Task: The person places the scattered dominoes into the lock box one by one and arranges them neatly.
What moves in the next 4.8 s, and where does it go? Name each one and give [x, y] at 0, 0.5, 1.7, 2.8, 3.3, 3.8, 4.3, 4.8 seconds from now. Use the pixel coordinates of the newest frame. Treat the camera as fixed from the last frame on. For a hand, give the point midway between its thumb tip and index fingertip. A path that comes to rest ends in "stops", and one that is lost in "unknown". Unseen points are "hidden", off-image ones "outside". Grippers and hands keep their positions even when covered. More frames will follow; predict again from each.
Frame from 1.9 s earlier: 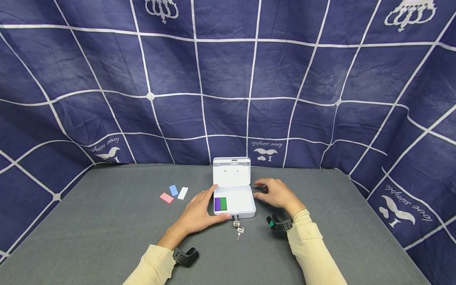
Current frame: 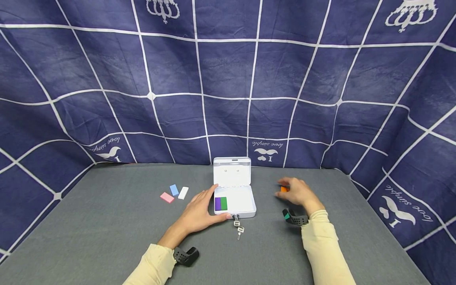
orange domino: [284, 189] [283, 191] [281, 189] [274, 183] [271, 180] [267, 179] [263, 179] [260, 179]
right hand: [276, 191] [280, 194] [278, 192] [271, 185] [268, 182] [264, 181] [259, 182] [255, 181]

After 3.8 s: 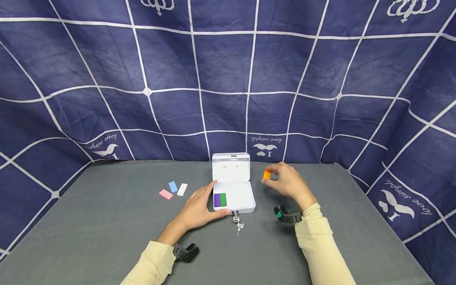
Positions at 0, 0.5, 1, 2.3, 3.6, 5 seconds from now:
orange domino: [266, 175] [263, 175] [260, 175] [247, 179] [232, 192] [229, 198]
right hand: [263, 177] [258, 178] [255, 177] [241, 181] [227, 196] [224, 201]

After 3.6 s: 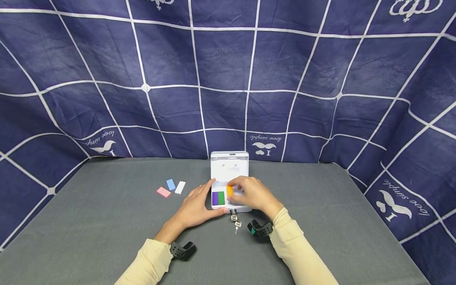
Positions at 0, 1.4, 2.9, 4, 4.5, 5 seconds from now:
right hand: [225, 194] [222, 200] [226, 200] [229, 189] [234, 192] [234, 192]

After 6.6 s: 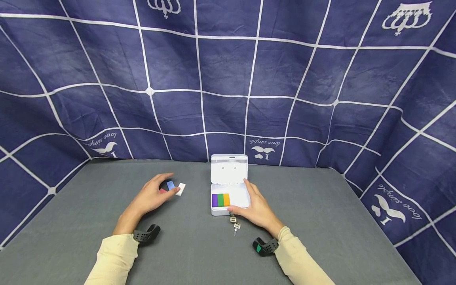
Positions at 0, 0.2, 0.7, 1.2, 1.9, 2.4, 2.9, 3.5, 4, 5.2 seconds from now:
pink domino: [162, 191] [162, 191] [163, 193] [163, 192] [165, 189] [168, 185] [173, 183] [179, 180] [185, 181] [209, 186]
left hand: [170, 183] [167, 185] [162, 192] [161, 195] [161, 189] [164, 186] [168, 183] [174, 182] [180, 183] [205, 187]

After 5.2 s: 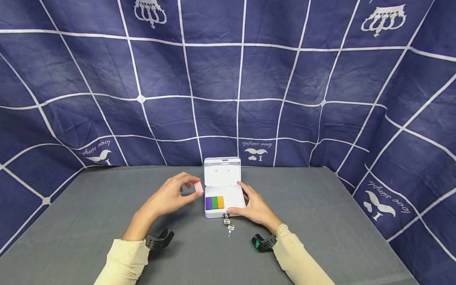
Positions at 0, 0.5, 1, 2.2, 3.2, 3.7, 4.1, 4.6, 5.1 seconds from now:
pink domino: [199, 188] [209, 188] [219, 190] [234, 195] [239, 199] stops
left hand: [197, 190] [209, 191] [218, 192] [233, 198] [237, 204] stops

